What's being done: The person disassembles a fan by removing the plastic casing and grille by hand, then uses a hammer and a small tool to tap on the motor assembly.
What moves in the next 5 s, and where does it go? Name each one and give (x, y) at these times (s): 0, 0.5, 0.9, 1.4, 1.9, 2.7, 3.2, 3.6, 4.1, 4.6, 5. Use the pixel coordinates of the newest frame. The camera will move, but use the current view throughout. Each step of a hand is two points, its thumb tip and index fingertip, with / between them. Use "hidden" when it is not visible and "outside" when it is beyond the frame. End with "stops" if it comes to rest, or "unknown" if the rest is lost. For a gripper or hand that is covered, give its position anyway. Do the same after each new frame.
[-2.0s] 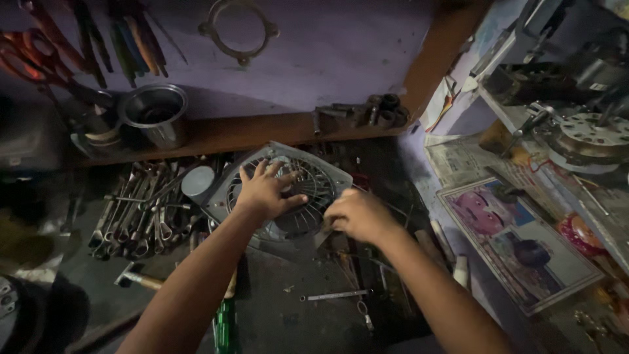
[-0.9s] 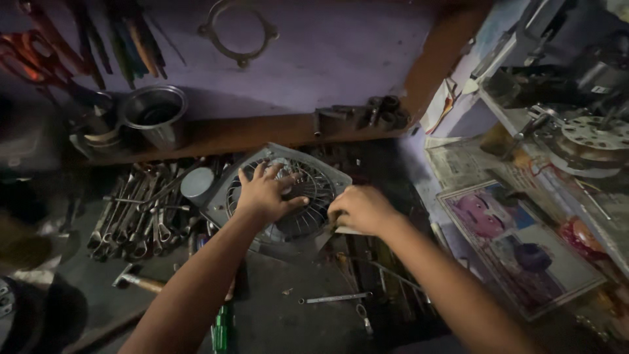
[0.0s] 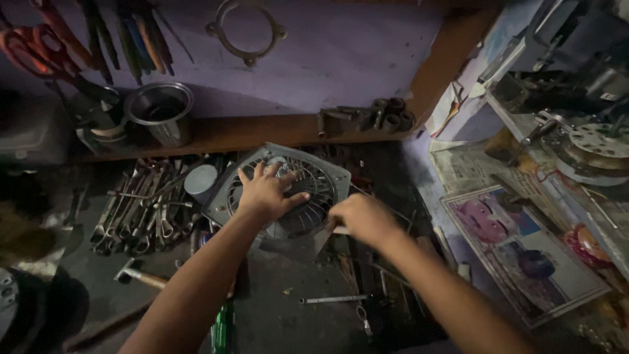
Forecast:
small brown scrubbing pad: (331, 222) (333, 219) (336, 216) (321, 240) (316, 250) (311, 243) (326, 223) (323, 225) (319, 227) stops
right hand: (341, 221)/(332, 225) (343, 212)/(330, 211) (342, 212)/(334, 212) (333, 226)/(319, 230) (326, 243)/(315, 242) (318, 242)/(310, 241) (331, 220)/(330, 217) (304, 237)/(302, 235) (306, 241)/(301, 236) (320, 226)/(313, 224) (325, 227)/(318, 224)

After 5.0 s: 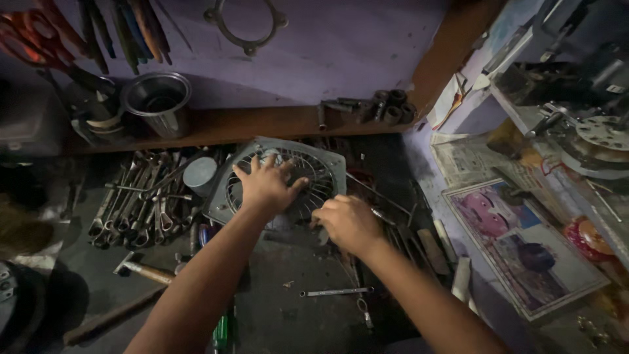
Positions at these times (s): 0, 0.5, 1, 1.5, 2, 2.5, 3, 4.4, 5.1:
small brown scrubbing pad: (316, 221) (318, 227) (320, 233) (305, 233) (313, 231) (314, 202) (315, 176) hidden hidden
left hand: (306, 181)/(291, 160) (303, 181)/(287, 160) (304, 181)/(287, 160) (304, 181)/(287, 158) (303, 181)/(287, 158) (298, 183)/(282, 159) (286, 178)/(280, 161) (272, 172)/(245, 152) (278, 179)/(269, 157)
right hand: (324, 220)/(316, 217) (335, 209)/(330, 205) (323, 230)/(320, 227) (311, 234)/(307, 229) (312, 239)/(311, 233) (273, 237)/(269, 232) (315, 183)/(319, 177) (305, 178)/(310, 171) (297, 190)/(295, 186)

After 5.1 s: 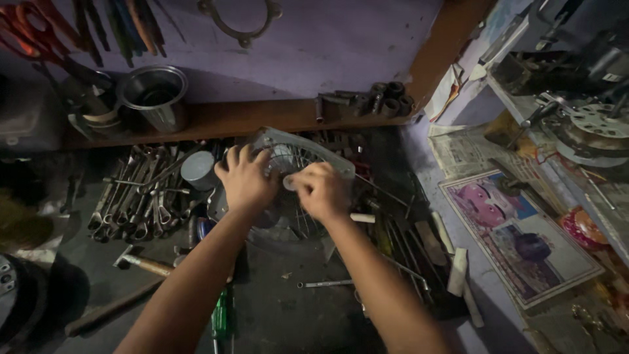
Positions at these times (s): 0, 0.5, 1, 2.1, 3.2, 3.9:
right hand: (296, 183)/(294, 179) (285, 193)/(285, 193) (297, 195)/(293, 195) (295, 224)/(284, 222) (316, 200)/(313, 195) (306, 206)/(304, 203)

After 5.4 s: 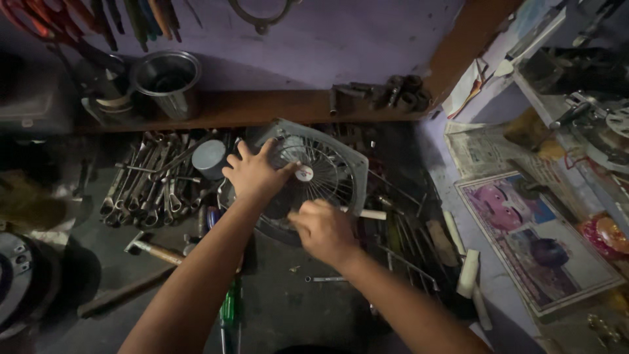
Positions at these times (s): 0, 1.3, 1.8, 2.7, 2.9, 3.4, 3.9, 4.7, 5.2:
small brown scrubbing pad: hidden hidden hidden (314, 197) (318, 200) (300, 208) (307, 216) (302, 210) (286, 211)
right hand: (304, 212)/(297, 211) (302, 207)/(300, 203) (304, 204)/(297, 205) (315, 209)/(313, 198) (316, 213)/(317, 202) (309, 207)/(298, 210) (304, 224)/(304, 204) (303, 207)/(304, 205) (292, 220)/(290, 206)

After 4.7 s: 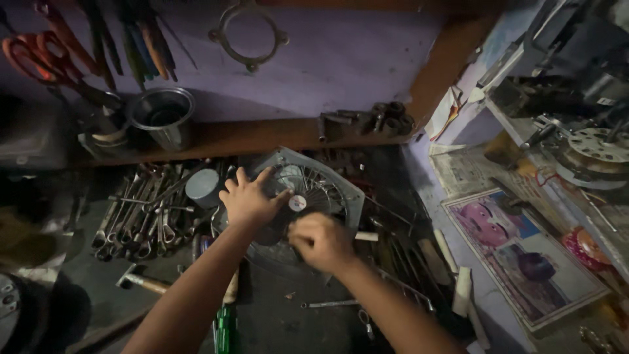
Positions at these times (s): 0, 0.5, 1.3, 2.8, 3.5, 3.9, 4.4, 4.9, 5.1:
small brown scrubbing pad: (295, 236) (279, 238) hidden hidden (312, 215) (306, 223) (297, 233) hidden hidden
right hand: (295, 233)/(297, 231) (285, 247)/(283, 233) (321, 196)/(322, 194) (305, 238)/(310, 210) (305, 240)/(312, 214) (308, 237)/(314, 209) (302, 264)/(305, 231) (308, 239)/(316, 238) (310, 224)/(320, 226)

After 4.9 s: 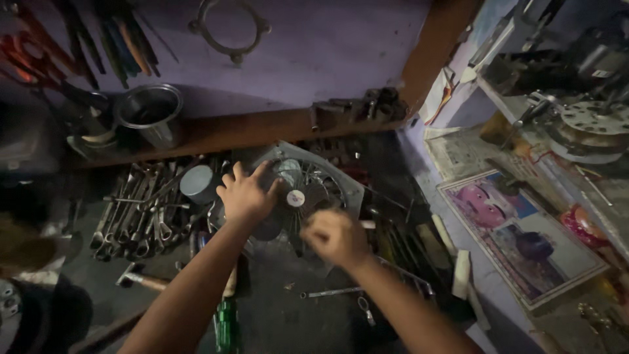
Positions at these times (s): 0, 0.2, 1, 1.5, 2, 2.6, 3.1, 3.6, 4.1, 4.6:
left hand: (279, 184)/(266, 162) (278, 180)/(264, 160) (280, 182)/(234, 165) (270, 171)/(232, 168) (267, 170)/(232, 176) (254, 185)/(229, 187) (283, 178)/(276, 156) (273, 177)/(259, 161) stops
right hand: (305, 230)/(313, 228) (306, 215)/(317, 216) (288, 268)/(277, 241) (287, 273)/(280, 226) (284, 237)/(309, 197) (301, 207)/(303, 175) (300, 196)/(302, 169) (296, 210)/(311, 173) (290, 232)/(302, 190) (280, 257)/(287, 212)

